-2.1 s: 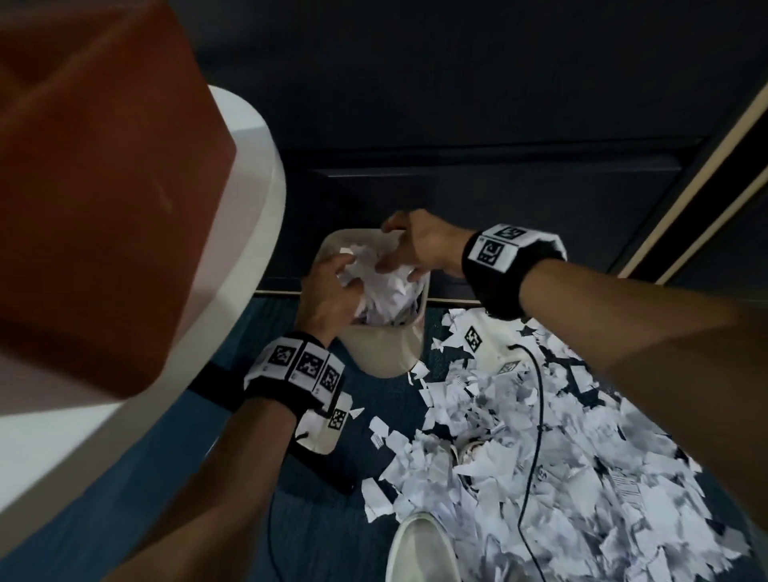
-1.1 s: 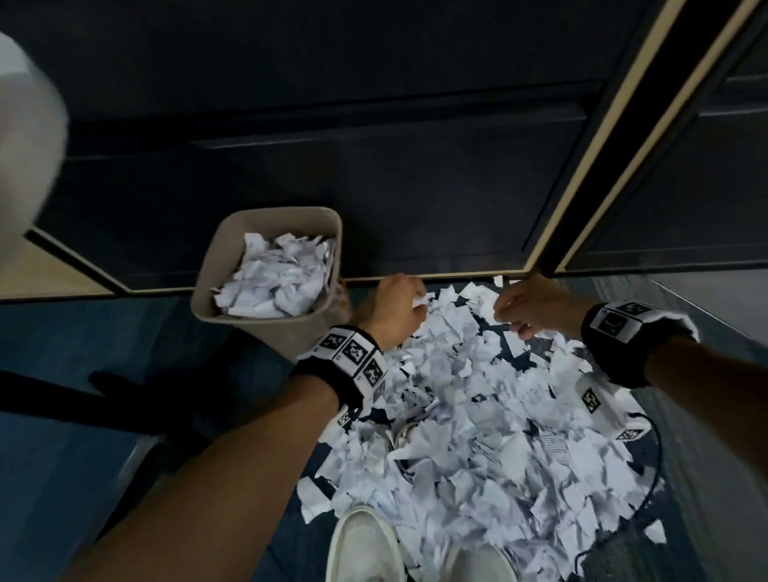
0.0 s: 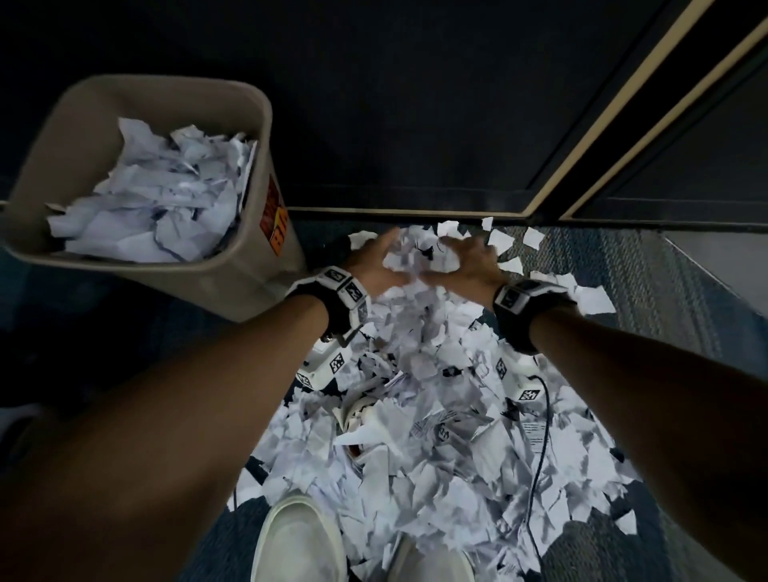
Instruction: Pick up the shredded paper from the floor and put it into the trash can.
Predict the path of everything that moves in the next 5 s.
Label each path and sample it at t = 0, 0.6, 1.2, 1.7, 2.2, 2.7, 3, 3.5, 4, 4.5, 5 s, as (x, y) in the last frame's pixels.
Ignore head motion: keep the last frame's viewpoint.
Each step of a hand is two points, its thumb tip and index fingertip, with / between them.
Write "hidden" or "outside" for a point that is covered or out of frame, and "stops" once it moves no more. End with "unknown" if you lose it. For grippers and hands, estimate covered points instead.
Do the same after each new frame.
bunch of white shredded paper: (420, 254) (420, 298) (207, 135) (215, 192) (162, 186) stops
bunch of white shredded paper: hidden hidden hidden hidden hidden hidden hidden hidden (407, 327) (400, 337) (416, 300)
left hand: (415, 279)/(400, 233) (395, 320)/(397, 311) (77, 100)/(68, 60) (68, 153)/(90, 107) (209, 174)/(220, 138) (411, 440)/(409, 368) (428, 513)/(459, 402) (418, 438)/(435, 429) (386, 350)/(370, 320) (395, 380)/(396, 351) (347, 323)/(342, 293)
right hand: (421, 277)/(440, 240) (450, 316)/(447, 300) (172, 94)/(194, 57) (156, 147)/(170, 105) (275, 218)/(263, 193) (496, 402)/(508, 354) (463, 429)/(496, 359) (476, 409)/(465, 411) (443, 328)/(468, 304) (417, 362)/(427, 335) (448, 311)/(464, 284)

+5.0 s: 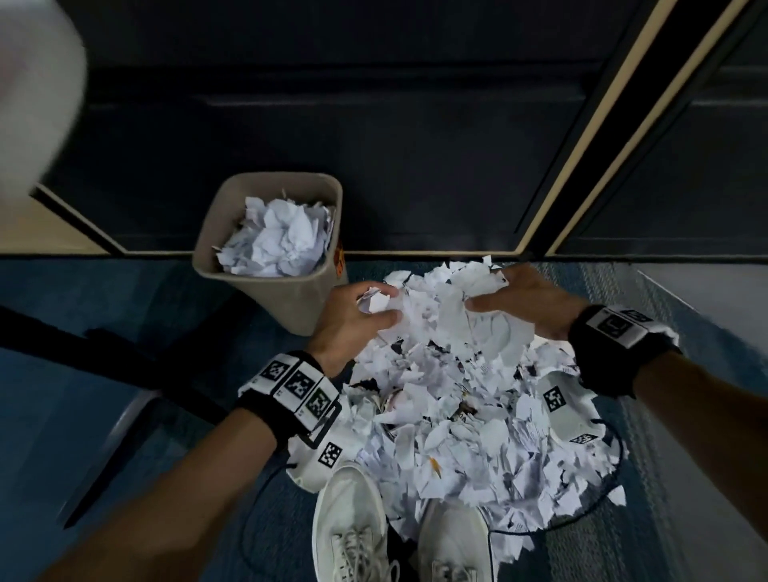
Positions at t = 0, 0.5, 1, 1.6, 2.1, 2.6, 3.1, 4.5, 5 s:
bunch of white shredded paper: (442, 306) (338, 208) (300, 231) (305, 237) (310, 237) (286, 244) stops
bunch of white shredded paper: hidden hidden hidden hidden hidden hidden hidden (400, 358) (390, 288)
left hand: (400, 313)/(397, 295) (280, 196)/(268, 183) (246, 198)/(250, 189) (313, 247)/(297, 242) (283, 234)/(291, 222) (420, 352)/(421, 346) (432, 443)/(446, 396) (399, 371)/(392, 362) (377, 305)/(365, 285)
right hand: (462, 308)/(473, 294) (352, 193)/(359, 185) (284, 190)/(293, 204) (330, 215)/(316, 207) (358, 219)/(344, 215) (465, 360)/(464, 354) (468, 430)/(472, 374) (409, 360)/(411, 360) (413, 291)/(412, 278)

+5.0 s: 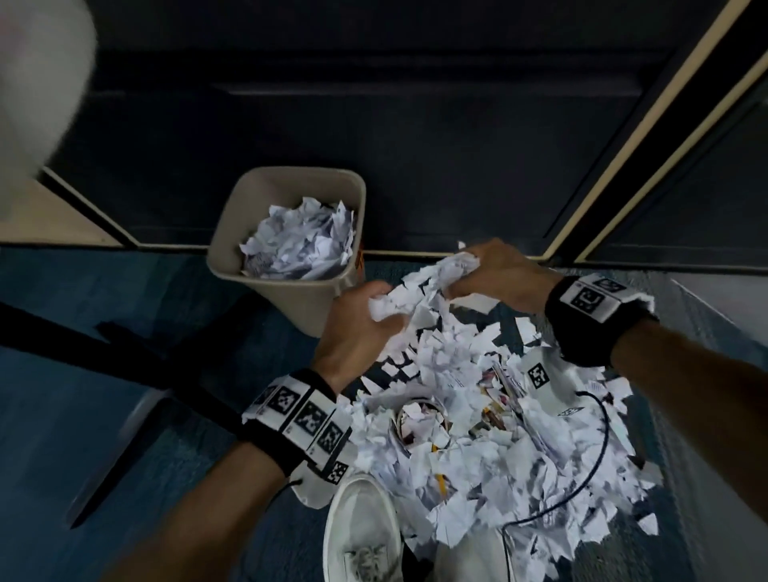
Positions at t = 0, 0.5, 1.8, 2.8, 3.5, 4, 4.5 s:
bunch of white shredded paper: (420, 292) (302, 189) (306, 238) (306, 238) (306, 238) (306, 238) hidden
bunch of white shredded paper: hidden hidden hidden (521, 425) (500, 385) (504, 349) (373, 219)
left hand: (408, 311)/(394, 289) (287, 199)/(269, 182) (480, 386)/(478, 361) (478, 430)/(500, 425) (476, 419)/(481, 376) (462, 354)/(457, 339) (309, 222)/(303, 207)
right hand: (446, 296)/(444, 283) (312, 199)/(315, 181) (541, 399)/(541, 391) (582, 463)/(566, 419) (538, 409)/(539, 385) (557, 367)/(565, 333) (395, 226)/(407, 203)

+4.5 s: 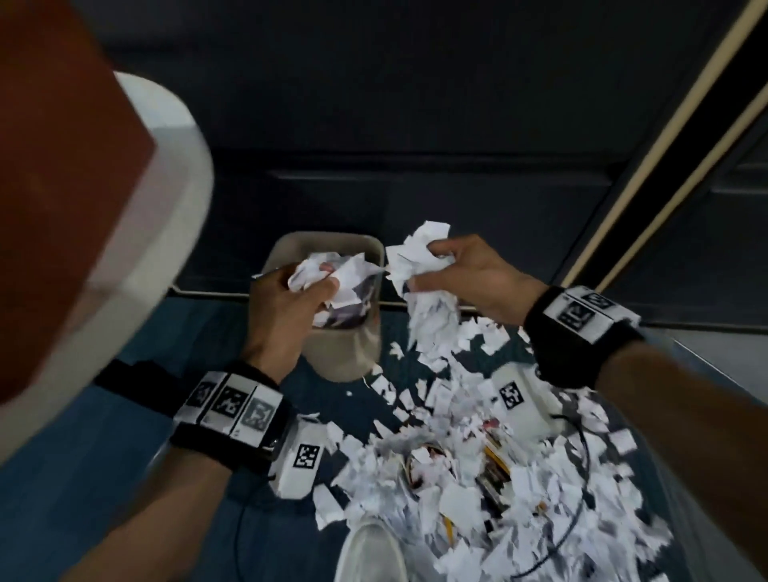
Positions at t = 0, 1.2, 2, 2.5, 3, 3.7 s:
bunch of white shredded paper: (386, 276) (346, 283) (358, 282) (329, 277) stops
left hand: (336, 281)/(332, 270) (344, 310)/(340, 283) (355, 288)/(358, 275) (425, 278)/(429, 260) (442, 315)/(436, 290) (473, 415)/(472, 387)
right hand: (406, 287)/(417, 267) (362, 280)/(363, 273) (377, 283)/(373, 277) (475, 269)/(468, 279) (563, 337)/(552, 352) (555, 433)/(551, 428)

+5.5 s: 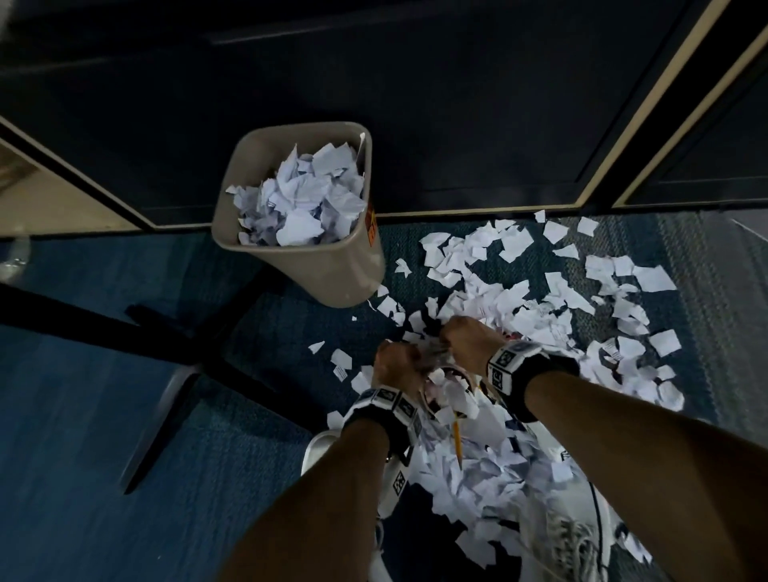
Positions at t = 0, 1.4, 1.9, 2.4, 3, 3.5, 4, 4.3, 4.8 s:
bunch of white shredded paper: (432, 350) (314, 177) (317, 184) (309, 186) (302, 199) stops
bunch of white shredded paper: hidden hidden hidden hidden hidden hidden (520, 318) (517, 333) (527, 321)
left hand: (440, 364)/(418, 360) (290, 178)/(287, 155) (324, 195)/(307, 166) (336, 204)/(330, 201) (440, 165)/(439, 155) (523, 236)/(519, 218) (517, 327)/(500, 286) (514, 357)/(512, 322) (503, 327)/(515, 325)
right hand: (456, 345)/(448, 337) (322, 158)/(318, 156) (355, 167)/(353, 173) (366, 179)/(360, 183) (509, 220)/(506, 231) (576, 274)/(583, 285) (545, 342)/(550, 300) (541, 364)/(539, 326) (567, 335)/(559, 315)

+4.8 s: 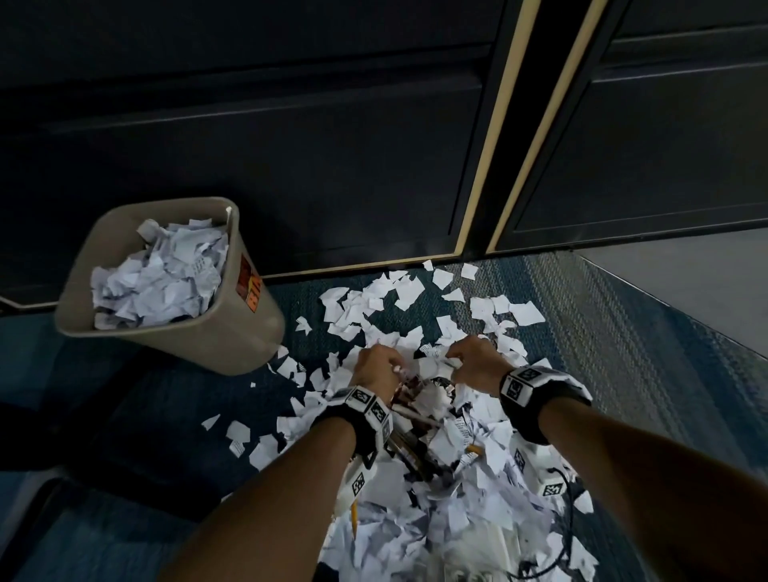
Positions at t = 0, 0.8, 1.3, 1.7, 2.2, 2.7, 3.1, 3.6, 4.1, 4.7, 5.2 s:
bunch of white shredded paper: (427, 364) (236, 190) (164, 221) (184, 248) (197, 254) (196, 255) (165, 270) stops
bunch of white shredded paper: hidden hidden hidden hidden hidden hidden hidden hidden (486, 433) (528, 441) (507, 429)
left hand: (397, 375)/(407, 372) (172, 175)/(173, 162) (105, 220)/(125, 207) (116, 237)/(129, 216) (150, 244)/(153, 219) (154, 249)/(166, 240) (250, 226)/(256, 213) (366, 400)/(359, 380) (463, 456)/(488, 418) (515, 468)/(517, 408) (484, 412)/(491, 413)
right hand: (454, 376)/(448, 357) (244, 204)/(247, 187) (118, 213)/(147, 220) (164, 240)/(172, 234) (203, 264)/(205, 257) (208, 259)/(224, 257) (292, 257)/(287, 259) (475, 415)/(472, 395) (487, 450)/(483, 416) (524, 495)/(528, 412) (528, 439)/(524, 437)

